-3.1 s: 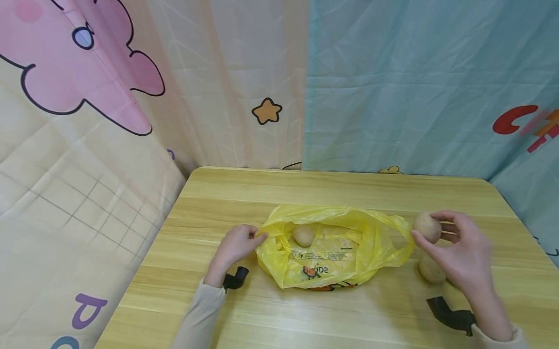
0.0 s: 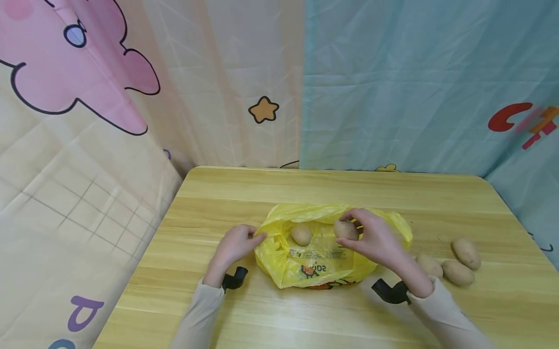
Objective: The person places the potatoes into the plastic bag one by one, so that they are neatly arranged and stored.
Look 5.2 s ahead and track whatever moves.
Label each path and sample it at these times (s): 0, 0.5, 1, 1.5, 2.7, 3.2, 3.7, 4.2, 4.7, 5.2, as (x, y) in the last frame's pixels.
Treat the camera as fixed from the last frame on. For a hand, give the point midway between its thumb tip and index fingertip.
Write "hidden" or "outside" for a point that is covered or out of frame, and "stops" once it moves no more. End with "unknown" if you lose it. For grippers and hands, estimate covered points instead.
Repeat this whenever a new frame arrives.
potato: (346, 231) (336, 232) (331, 233) (326, 233) stops
right hand: (338, 233) (328, 235) (325, 235) stops

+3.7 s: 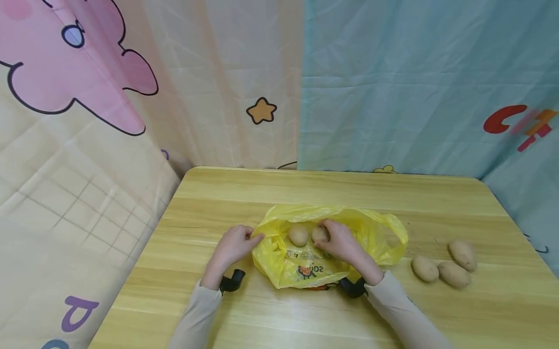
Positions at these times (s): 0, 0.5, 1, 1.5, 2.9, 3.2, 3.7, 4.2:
right hand: (315, 236) (315, 236) (317, 236) (319, 236) (387, 221) (404, 219) (423, 221) (438, 223)

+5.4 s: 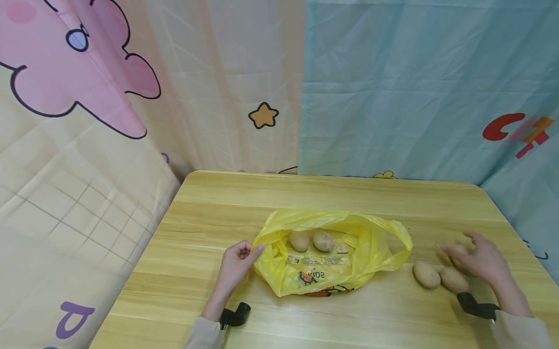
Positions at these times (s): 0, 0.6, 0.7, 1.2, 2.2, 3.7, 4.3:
right hand: (458, 240) (461, 246) (461, 247) (462, 250) (463, 252) (463, 247) (462, 245)

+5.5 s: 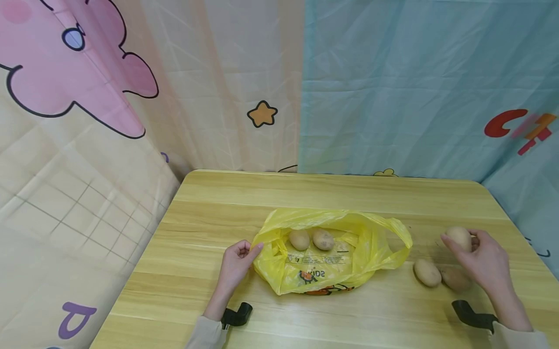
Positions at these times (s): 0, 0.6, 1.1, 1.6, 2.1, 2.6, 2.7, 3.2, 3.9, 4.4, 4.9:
potato: (459, 240) (455, 238) (449, 236) (445, 236) (439, 235) (432, 236) (430, 237) (416, 237) (402, 236) (394, 237) (387, 235)
right hand: (458, 238) (453, 235) (447, 233) (443, 232) (437, 232) (429, 232) (426, 233) (411, 235) (397, 233) (390, 234) (382, 233)

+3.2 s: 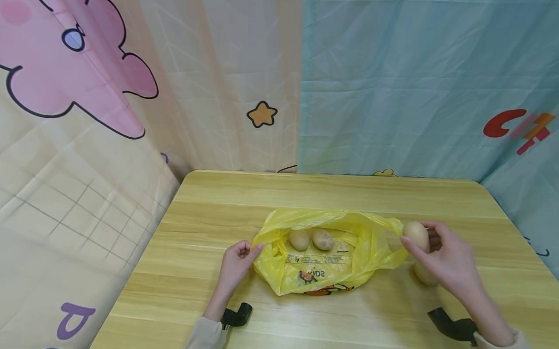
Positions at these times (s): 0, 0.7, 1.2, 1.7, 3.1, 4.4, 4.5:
potato: (416, 237) (401, 236) (394, 236) (387, 234) (359, 231) (347, 236) (346, 236)
right hand: (411, 234) (396, 233) (390, 234) (382, 233) (353, 230) (342, 238) (342, 238)

